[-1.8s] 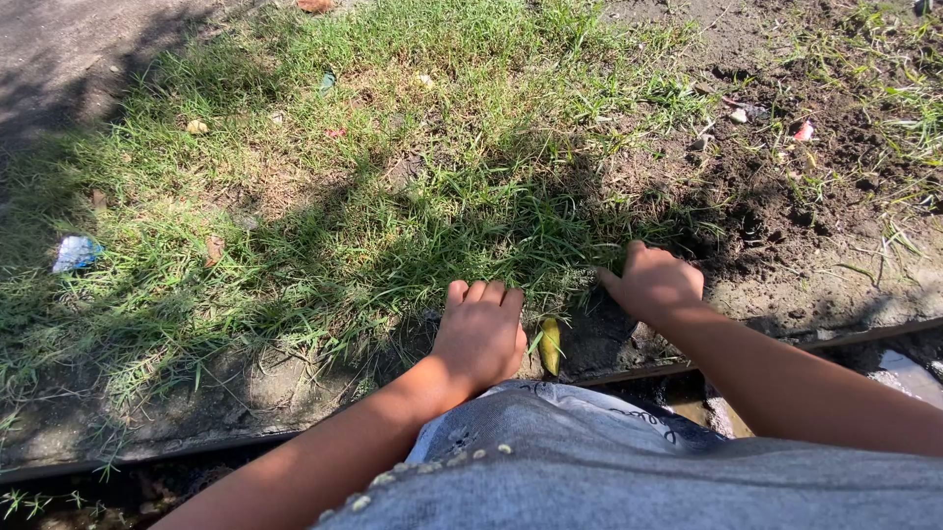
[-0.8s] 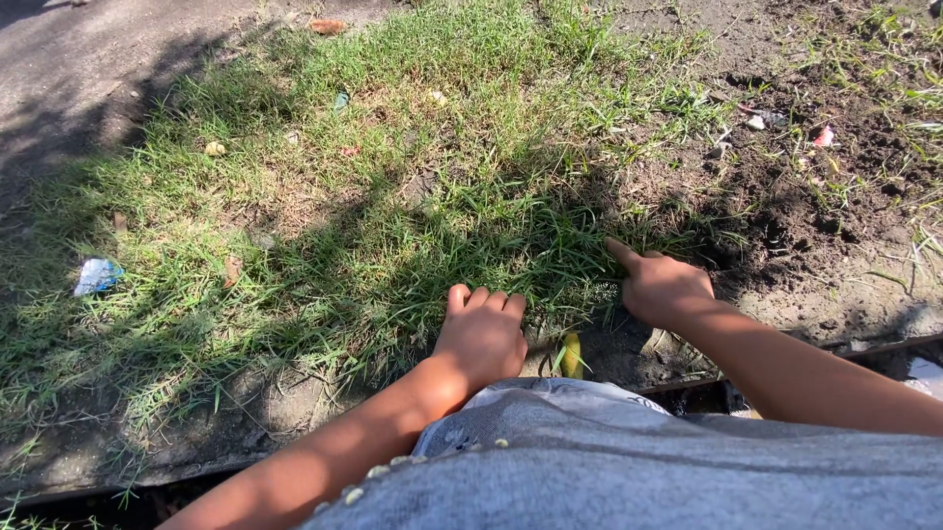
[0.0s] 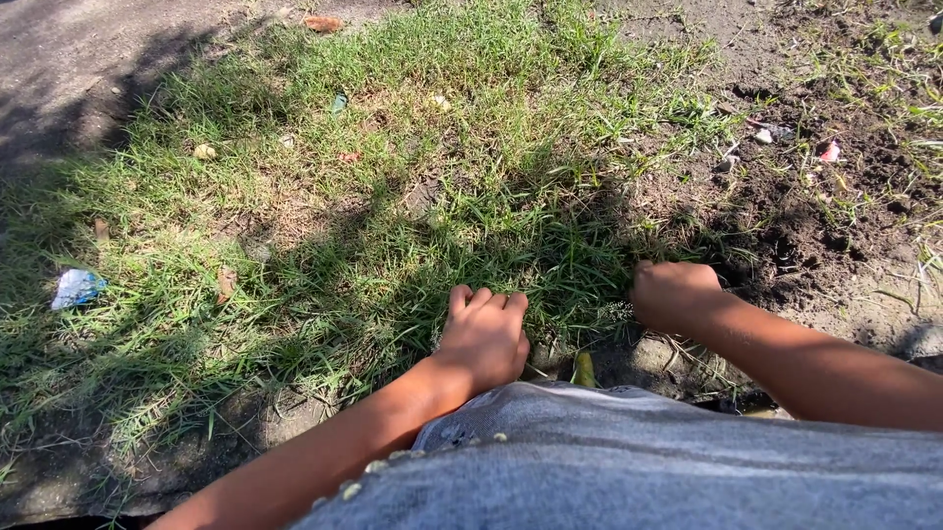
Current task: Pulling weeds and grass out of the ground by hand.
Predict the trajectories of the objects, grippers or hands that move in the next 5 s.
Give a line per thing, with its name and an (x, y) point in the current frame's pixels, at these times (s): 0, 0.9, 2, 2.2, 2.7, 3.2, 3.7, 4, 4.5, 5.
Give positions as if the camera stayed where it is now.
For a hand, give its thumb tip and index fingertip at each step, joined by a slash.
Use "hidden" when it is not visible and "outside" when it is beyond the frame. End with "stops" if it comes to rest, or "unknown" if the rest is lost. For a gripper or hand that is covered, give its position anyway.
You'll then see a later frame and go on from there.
bunch of grass with soil-covered roots: (644, 256) (623, 307) (694, 240) (764, 220) (649, 243) (650, 235) (666, 230) (721, 224) (634, 237) (650, 236)
right hand: (647, 293)/(656, 288) (607, 315)/(627, 332) (687, 253)/(703, 266) (769, 221)/(773, 241) (641, 254)/(660, 246) (636, 236)/(658, 243) (652, 237)/(674, 248) (708, 222)/(718, 239) (630, 249)/(637, 232) (647, 248)/(653, 249)

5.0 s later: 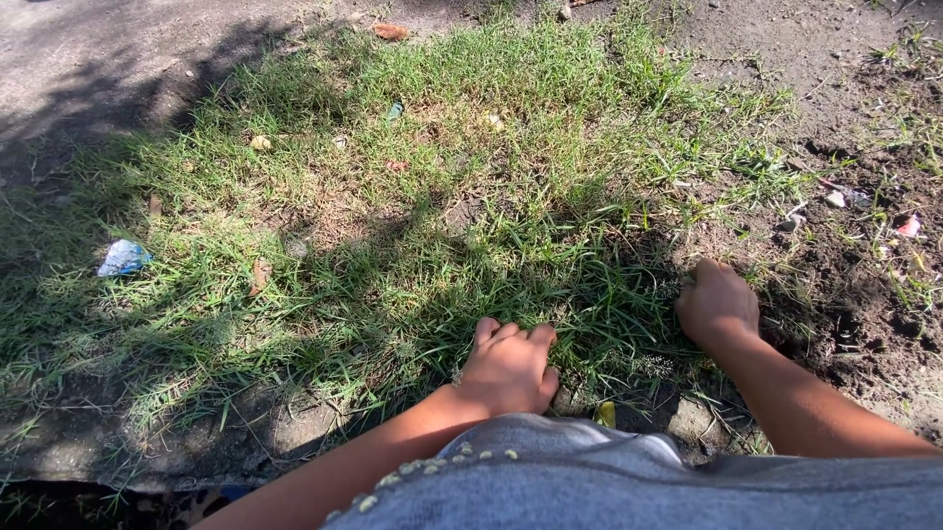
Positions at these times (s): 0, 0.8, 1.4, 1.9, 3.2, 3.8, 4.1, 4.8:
bunch of grass with soil-covered roots: (693, 274) (839, 305) (759, 283) (743, 287) (717, 269) (710, 270) (714, 267) (721, 266)
right hand: (689, 286)/(694, 287) (811, 308)/(821, 316) (736, 294)/(750, 295) (724, 285)/(736, 291) (709, 273)/(723, 280) (699, 270)/(709, 279) (700, 272)/(707, 264) (715, 269)/(728, 269)

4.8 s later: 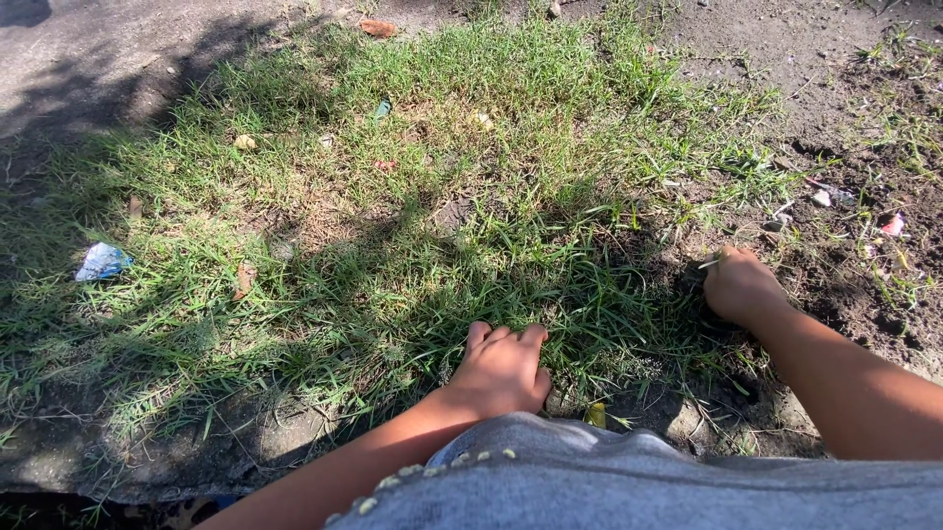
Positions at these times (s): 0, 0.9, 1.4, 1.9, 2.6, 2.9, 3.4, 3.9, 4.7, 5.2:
bunch of grass with soil-covered roots: (716, 261) (737, 292) (672, 292) (676, 296) (817, 349) (915, 357) (700, 350) (674, 328) (658, 341) (677, 332)
right hand: (711, 263)/(723, 263) (692, 282)/(706, 301) (679, 308)/(680, 277) (663, 303)/(686, 317) (786, 337)/(801, 385) (937, 388)/outside (661, 346)/(712, 346) (645, 335)/(687, 355) (658, 362)/(651, 352) (666, 359)/(672, 306)

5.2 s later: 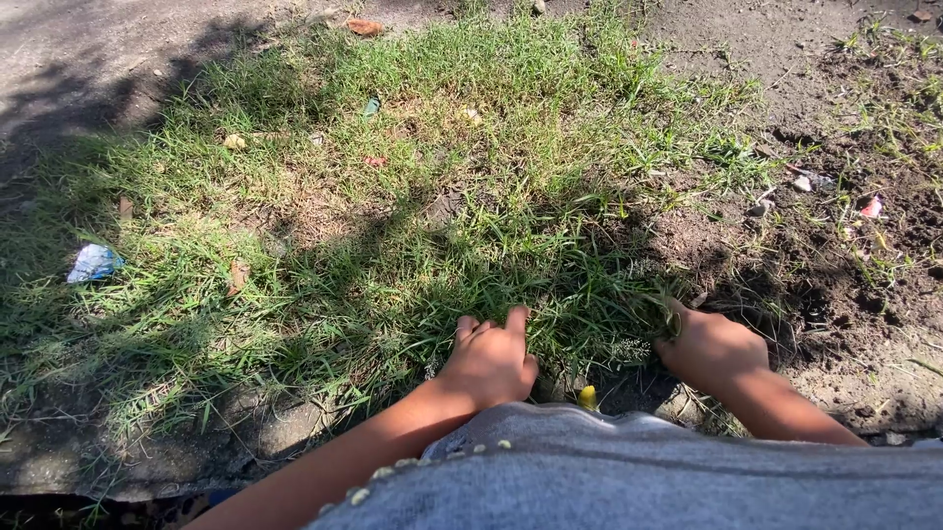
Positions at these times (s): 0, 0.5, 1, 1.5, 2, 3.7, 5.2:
bunch of grass with soil-covered roots: (667, 319) (671, 305) (663, 288) (655, 276) (652, 278) outside (831, 315)
left hand: (528, 362)/(519, 311) (526, 362)/(517, 315) (529, 366)/(519, 320) (527, 367)/(517, 320) (525, 365)/(518, 317) (534, 375)/(532, 326) (529, 375)/(523, 328)
right hand: (657, 345)/(662, 294) (656, 318)/(678, 283) (651, 293)/(667, 294) (643, 287)/(672, 302) (641, 288)/(667, 303) outside (706, 308)/(703, 311)

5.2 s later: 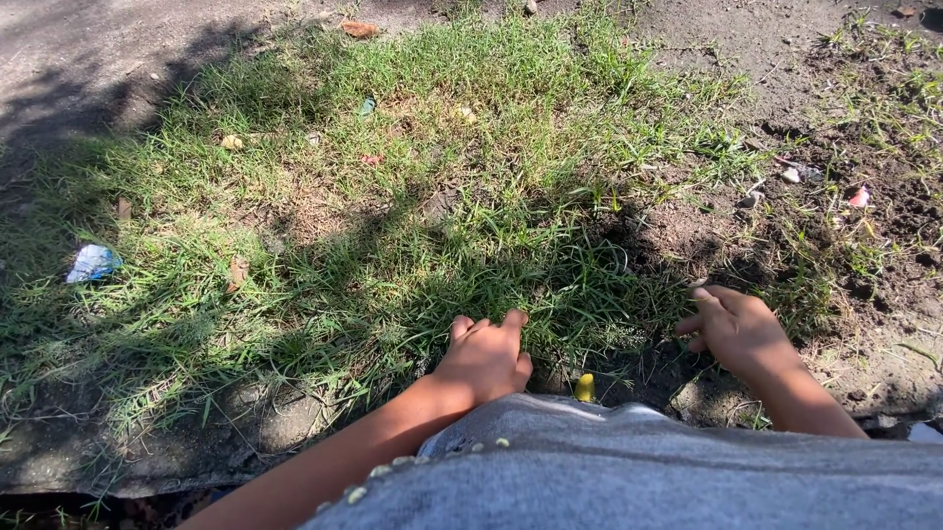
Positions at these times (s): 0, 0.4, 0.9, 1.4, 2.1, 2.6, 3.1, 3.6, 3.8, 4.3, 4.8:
small tuft of green grass: hidden hidden (626, 316) (633, 330) (639, 336) (629, 327) (627, 330) (636, 337) (636, 332) (727, 276) (862, 258)
left hand: (520, 367)/(515, 322) (521, 362)/(514, 327) (521, 368)/(515, 330) (522, 370)/(515, 332) (517, 360)/(510, 326) (511, 370)/(504, 333) (525, 373)/(517, 330) (525, 367)/(518, 325) (524, 368)/(520, 332) (521, 366)/(519, 318) (523, 347)/(501, 310)
right hand: (692, 300)/(690, 303) (716, 328)/(695, 343) (627, 338)/(627, 290) (646, 353)/(636, 325) (642, 353)/(648, 329) (627, 319)/(622, 296) (639, 345)/(626, 315) (648, 349)/(641, 321) (628, 344)/(647, 346) (724, 274)/(732, 283) (848, 272)/(868, 255)

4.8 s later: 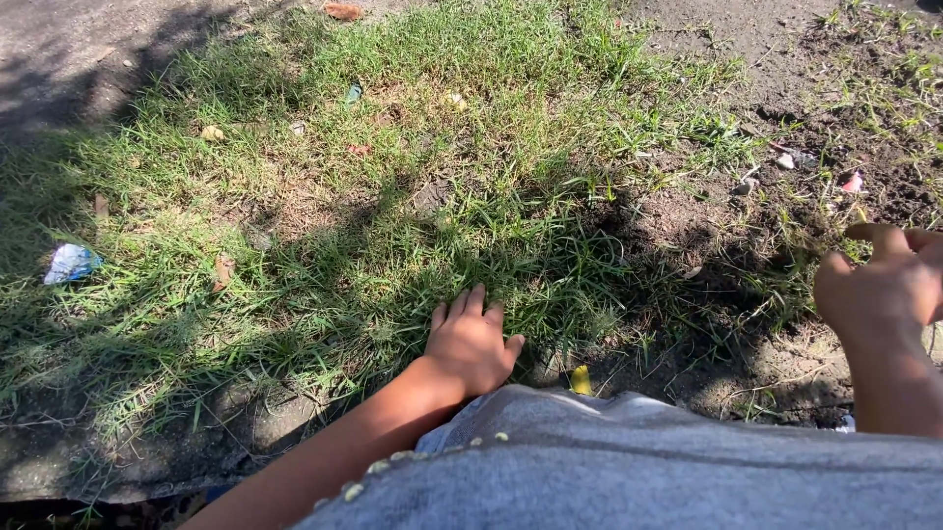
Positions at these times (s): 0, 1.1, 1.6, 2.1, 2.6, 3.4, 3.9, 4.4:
small wisp of weeds: hidden (661, 283) (672, 301) (686, 298) (663, 308) (663, 288) (689, 287) hidden
left hand: (519, 337)/(495, 301) (517, 344)/(494, 307) (518, 345)/(493, 302) (521, 357)/(493, 299) (519, 358)/(491, 301) (513, 357)/(492, 299) stops
right hand: (840, 257)/(860, 240) (651, 292)/(669, 299) (664, 310)/(678, 320) (678, 305)/(688, 312) (646, 314)/(675, 328) (656, 293)/(672, 308) (688, 292)/(687, 320) (796, 289)/(855, 287)

